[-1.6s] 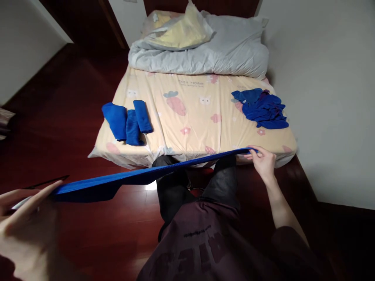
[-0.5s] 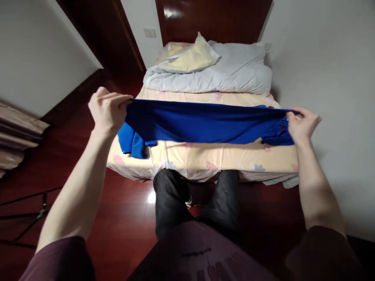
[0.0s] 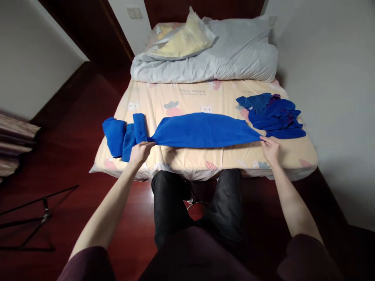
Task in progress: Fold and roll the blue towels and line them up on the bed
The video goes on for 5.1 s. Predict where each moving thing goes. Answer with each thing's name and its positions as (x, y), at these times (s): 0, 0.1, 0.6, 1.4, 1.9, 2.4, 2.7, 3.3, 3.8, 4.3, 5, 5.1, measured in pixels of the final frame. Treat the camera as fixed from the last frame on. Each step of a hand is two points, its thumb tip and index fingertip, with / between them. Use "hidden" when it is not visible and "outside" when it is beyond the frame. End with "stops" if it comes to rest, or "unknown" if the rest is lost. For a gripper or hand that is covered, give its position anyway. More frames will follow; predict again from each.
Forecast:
blue towel: (203, 130) (202, 138) (201, 143) stops
left hand: (151, 146)/(155, 144) (156, 152)/(159, 151) (156, 163)/(161, 163) (179, 153)/(180, 146) (177, 151)/(174, 144) (160, 153)/(153, 147) (158, 155)/(155, 148) (197, 146)/(198, 139) (171, 133)/(167, 128) (164, 130)/(160, 125) (164, 146)/(159, 140) (164, 152)/(159, 145)
right hand: (261, 142)/(259, 138) (254, 149)/(252, 147) (253, 160)/(250, 159) (217, 148)/(218, 140) (213, 149)/(215, 142) (244, 150)/(247, 144) (244, 149)/(247, 144) (199, 144)/(198, 137) (229, 133)/(230, 127) (238, 129)/(240, 125) (243, 144)/(247, 139) (245, 147)/(249, 142)

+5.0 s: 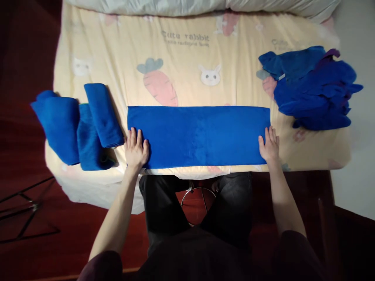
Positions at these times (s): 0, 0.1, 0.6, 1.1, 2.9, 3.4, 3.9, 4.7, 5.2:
left hand: (147, 140)/(139, 129) (147, 150)/(139, 138) (147, 169)/(133, 161) (168, 200)/(157, 187) (191, 148)/(194, 144) (204, 110)/(208, 104) (206, 111)/(204, 107) (207, 103)/(206, 97) (209, 98)/(207, 93)
right hand: (260, 137)/(265, 128) (263, 142)/(269, 133) (274, 157)/(280, 150) (235, 192)/(234, 183) (206, 163)/(203, 161) (205, 164)/(202, 161) (204, 164)/(201, 160) (206, 165)/(204, 164) (208, 166)/(203, 163)

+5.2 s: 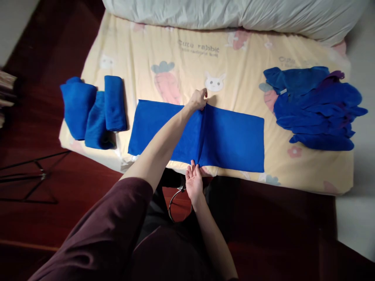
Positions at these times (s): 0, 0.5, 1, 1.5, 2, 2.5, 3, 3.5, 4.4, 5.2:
blue towel: (200, 136) (204, 135) (198, 156) (137, 219) outside (151, 248) (157, 67) (189, 134) (190, 141) (194, 138)
left hand: (210, 102)/(208, 97) (207, 98)/(209, 93) (182, 87)/(176, 89) outside unknown
right hand: (197, 165)/(193, 161) (202, 169)/(197, 176) (237, 193)/(239, 191) unknown

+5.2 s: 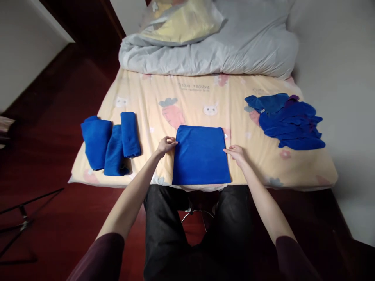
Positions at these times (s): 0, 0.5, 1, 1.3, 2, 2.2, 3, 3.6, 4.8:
blue towel: (201, 155) (201, 154) (201, 154) (201, 155) (202, 144) (202, 142) (200, 147) stops
left hand: (179, 143)/(173, 141) (180, 129)/(179, 127) (181, 125)/(180, 124) (181, 128)/(179, 126) (182, 127)/(180, 125) (178, 162)/(175, 164) (175, 171)/(173, 174) (181, 150)/(175, 156) unknown
right hand: (221, 149)/(229, 149) (217, 127)/(221, 129) unknown

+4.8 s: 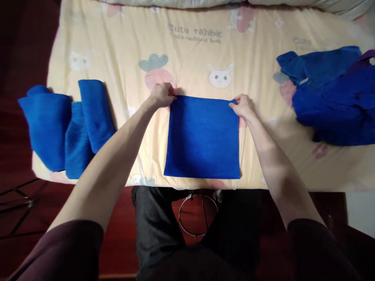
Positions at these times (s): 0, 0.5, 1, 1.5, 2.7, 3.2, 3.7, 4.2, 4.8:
blue towel: (203, 137) (204, 133) (204, 133) (204, 133) (204, 133) (203, 142) (203, 142) (204, 143) (204, 146)
right hand: (228, 99)/(231, 98) (216, 107)/(216, 93) (212, 123)/(216, 109) (204, 150)/(207, 134) (234, 174)/(230, 166) (241, 182)/(230, 175) (235, 180)/(231, 173) (239, 175)/(236, 169) (241, 177)/(237, 171)

